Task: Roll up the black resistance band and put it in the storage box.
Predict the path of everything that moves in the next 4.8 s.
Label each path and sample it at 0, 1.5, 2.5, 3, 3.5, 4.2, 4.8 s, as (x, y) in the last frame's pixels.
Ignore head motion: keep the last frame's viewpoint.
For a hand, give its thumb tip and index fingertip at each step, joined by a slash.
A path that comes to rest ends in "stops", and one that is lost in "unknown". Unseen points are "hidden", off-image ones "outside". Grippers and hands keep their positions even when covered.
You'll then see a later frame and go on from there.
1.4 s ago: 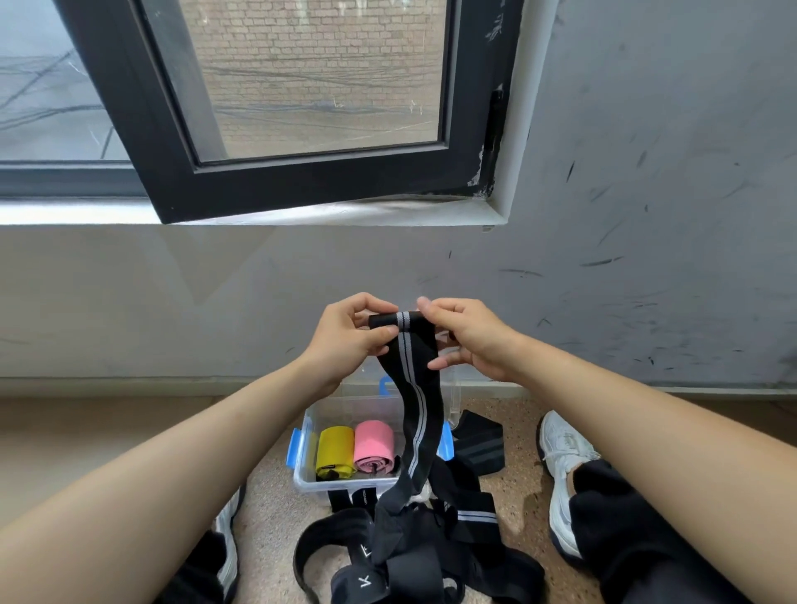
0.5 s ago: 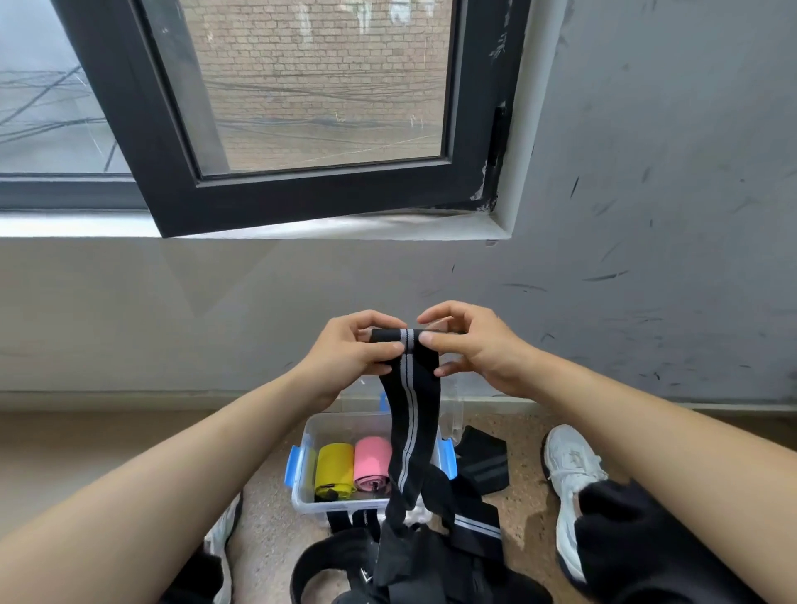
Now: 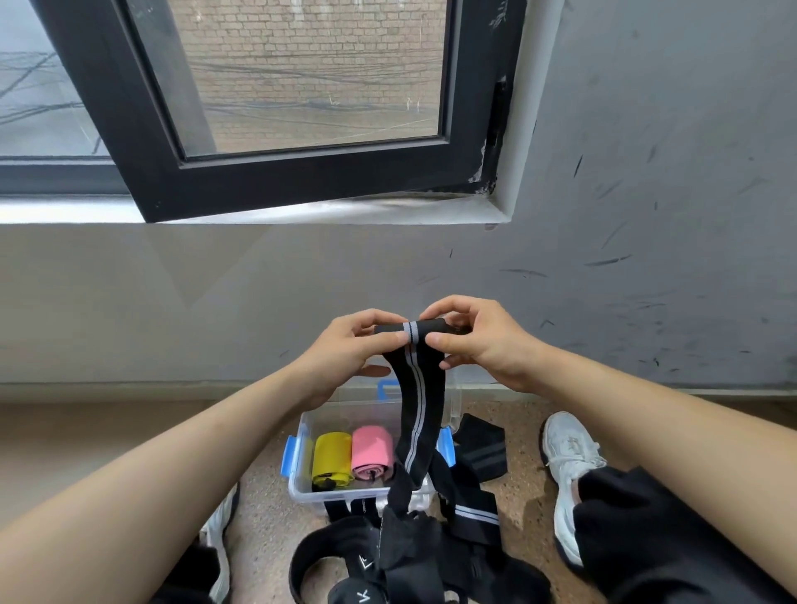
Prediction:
black band with two grey stripes: (420, 380) (415, 379) (421, 371) (423, 356) (420, 356) (422, 352) (412, 349)
left hand: (405, 335)/(409, 325) (408, 341)/(412, 327) (409, 327)/(408, 321) (416, 332)/(406, 296) (410, 309)/(416, 321) (421, 331)/(407, 286) (413, 327)/(404, 300)
right hand: (428, 340)/(421, 323) (431, 338)/(421, 320) (440, 330)/(430, 301) (440, 308)/(433, 301) (437, 334)/(434, 301) (440, 313)/(431, 292) (434, 322)/(424, 308)

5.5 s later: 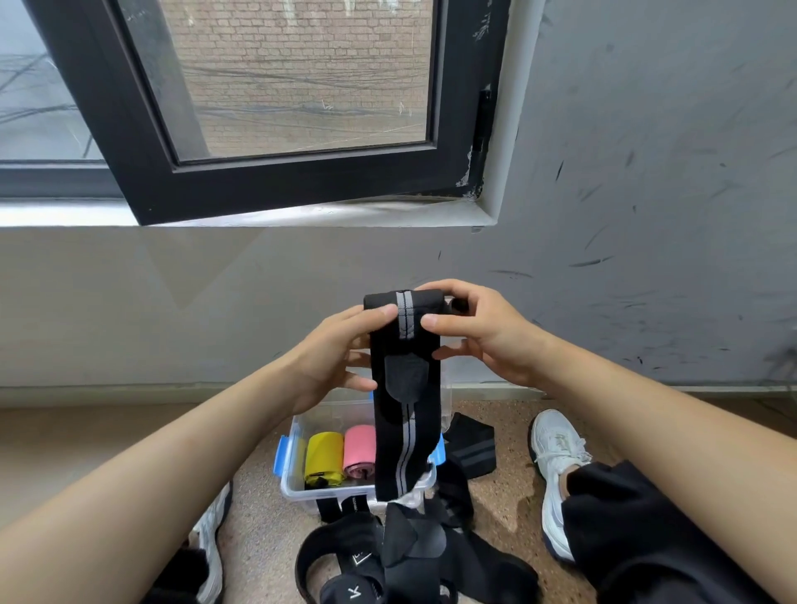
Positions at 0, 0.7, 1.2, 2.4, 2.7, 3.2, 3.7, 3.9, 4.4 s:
left hand: (397, 313)/(411, 317) (408, 334)/(396, 291) (397, 300)/(405, 310) (404, 321)/(408, 321) (394, 300)/(399, 314) (394, 328)/(392, 297) (396, 304)/(407, 332) (398, 306)/(407, 330) (402, 338)/(393, 301)
right hand: (423, 323)/(412, 298) (422, 299)/(410, 308) (421, 310)/(416, 289) (422, 301)/(417, 292) (415, 324)/(411, 295) (423, 300)/(404, 320) (425, 316)/(415, 300) (421, 332)/(413, 297) (424, 303)/(409, 317)

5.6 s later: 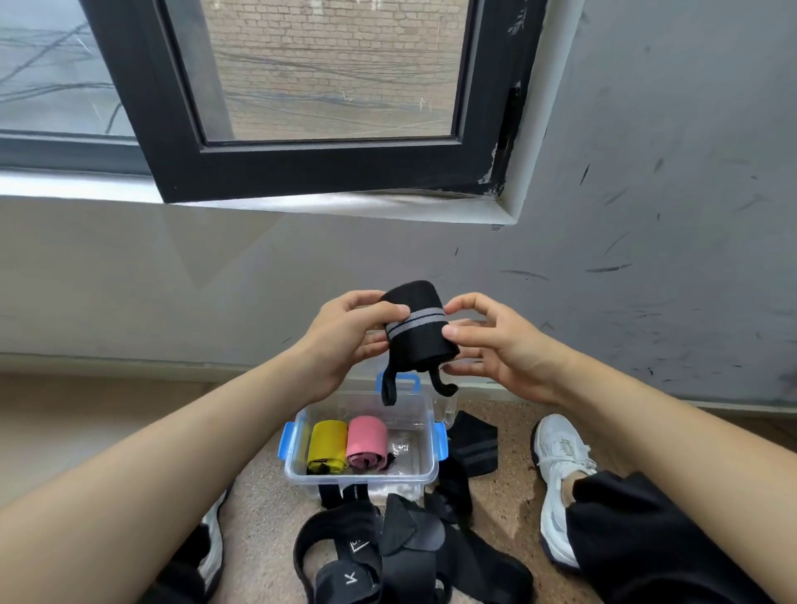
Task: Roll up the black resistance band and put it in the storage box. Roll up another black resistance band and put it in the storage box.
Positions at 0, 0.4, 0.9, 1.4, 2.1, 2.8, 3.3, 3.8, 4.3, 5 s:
black band with two grey stripes: (416, 326) (418, 322) (395, 369) (390, 421) (407, 440) stops
black band with white K logo: (347, 577) (347, 577) (347, 577) (347, 577) (347, 577) (347, 577) (347, 577) (348, 584) (322, 577) (325, 591)
left hand: (410, 312)/(395, 298) (426, 331)/(415, 299) (395, 380)/(389, 345) (393, 432)/(387, 395) (411, 448)/(407, 424) (406, 455)/(396, 436) (404, 451)/(399, 438) (395, 548)/(397, 515) (301, 556)/(289, 544) (318, 567)/(308, 555)
right hand: (438, 334)/(445, 317) (432, 331)/(445, 313) (428, 396)/(422, 369) (425, 475)/(427, 427) (427, 476)/(427, 427) (428, 475)/(426, 426) (427, 476)/(426, 427) (438, 507)/(440, 498) (453, 558)/(453, 528) (427, 589)/(410, 556)

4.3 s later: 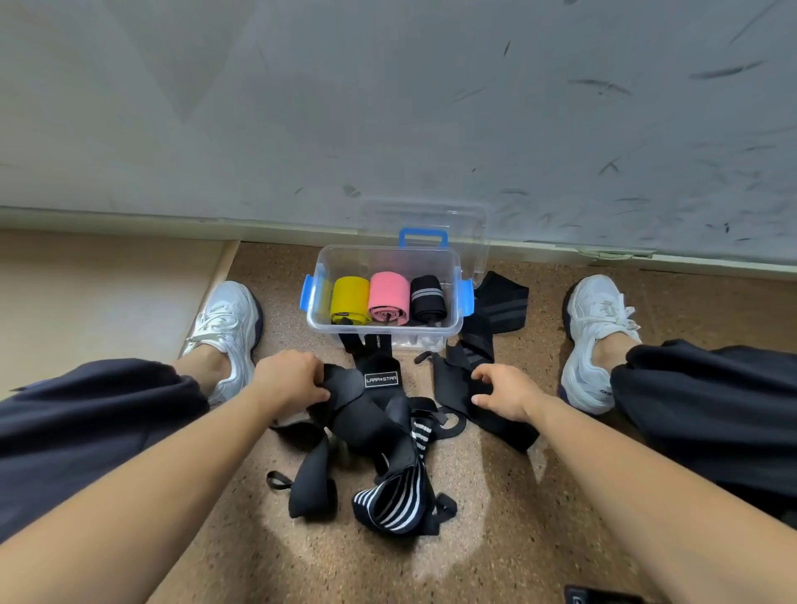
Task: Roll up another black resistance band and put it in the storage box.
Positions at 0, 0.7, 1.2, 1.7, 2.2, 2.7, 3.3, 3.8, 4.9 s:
black band with yellow lettering: hidden hidden hidden hidden hidden (428, 398) (453, 394) (428, 419) (453, 433)
black band with many white stripes: (394, 498) (415, 468) (478, 448) (443, 449) stops
black band with white K logo: (349, 408) (352, 419) (369, 397) (371, 415) (366, 423) (373, 412) (375, 420) (372, 423) (371, 433)
left hand: (327, 391)/(316, 381) (345, 401)/(335, 391) (363, 370)/(367, 368) (374, 405)/(373, 400) (369, 404)/(383, 389) (332, 404)/(345, 388) (399, 470)/(414, 429) (387, 463)/(406, 447) (367, 369)/(365, 369)
right hand: (472, 399)/(473, 375) (445, 422)/(430, 396) (443, 360)/(446, 354) (429, 377)/(425, 369) (394, 410)/(394, 405) (466, 383)/(459, 380) (490, 375)/(487, 357) (432, 415)/(434, 395) (469, 407)/(478, 401)

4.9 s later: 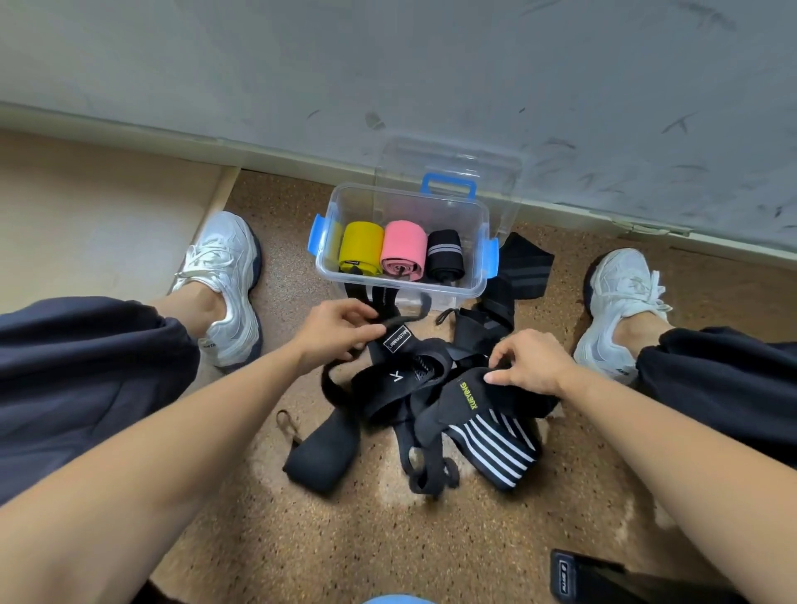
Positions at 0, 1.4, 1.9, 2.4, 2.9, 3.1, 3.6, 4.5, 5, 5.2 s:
black band with white rectangular label: (397, 340) (385, 340) (350, 279) (431, 191) (489, 219) (544, 191) (541, 146) (540, 156) (529, 172) (482, 182)
black band with yellow lettering: (463, 399) (522, 359) (586, 351) (597, 284) (617, 278) (624, 261) (626, 262) (600, 302) (564, 311) (555, 337)
left hand: (380, 325)/(377, 324) (378, 341)/(369, 334) (378, 251)/(377, 246) (444, 119)/(460, 135) (544, 147)/(551, 150) (513, 125)/(508, 136) (535, 137)/(519, 141) (531, 142)/(523, 120) (528, 136)/(509, 124) (468, 116)/(456, 104)
right hand: (484, 374)/(493, 369) (499, 324)/(517, 331) (508, 281)/(535, 289) (568, 183)/(569, 194) (579, 172)/(597, 180) (625, 139)/(637, 154) (625, 151)/(637, 162) (601, 188)/(591, 180) (607, 204)/(566, 198) (599, 231)/(558, 235)

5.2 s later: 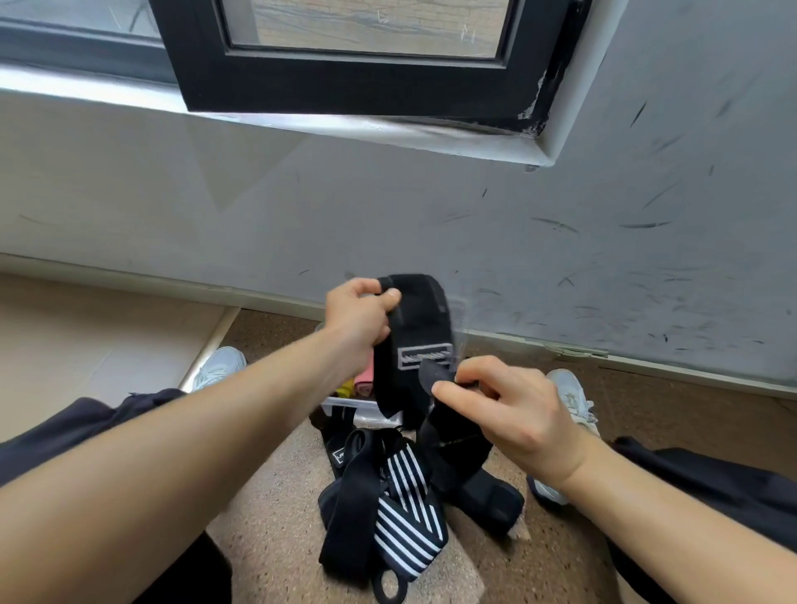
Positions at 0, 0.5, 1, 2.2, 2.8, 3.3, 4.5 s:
black band with white rectangular label: (416, 330) (434, 321) (443, 311) (442, 297) (441, 321) (460, 338) (431, 374)
black band with yellow lettering: (453, 436) (462, 404) (463, 389) (457, 370) (463, 390) (487, 401) (546, 408)
left hand: (401, 294)/(393, 288) (428, 312)/(420, 308) (440, 319)/(434, 315) (453, 313)/(440, 305) (458, 312)/(428, 331) (462, 325)/(442, 357) (378, 380)/(364, 377)
right hand: (471, 367)/(449, 369) (482, 327)/(484, 322) (471, 314)/(475, 310) (470, 314)/(475, 291) (470, 311)/(475, 310) (474, 310)/(488, 310) (532, 339)/(525, 329)

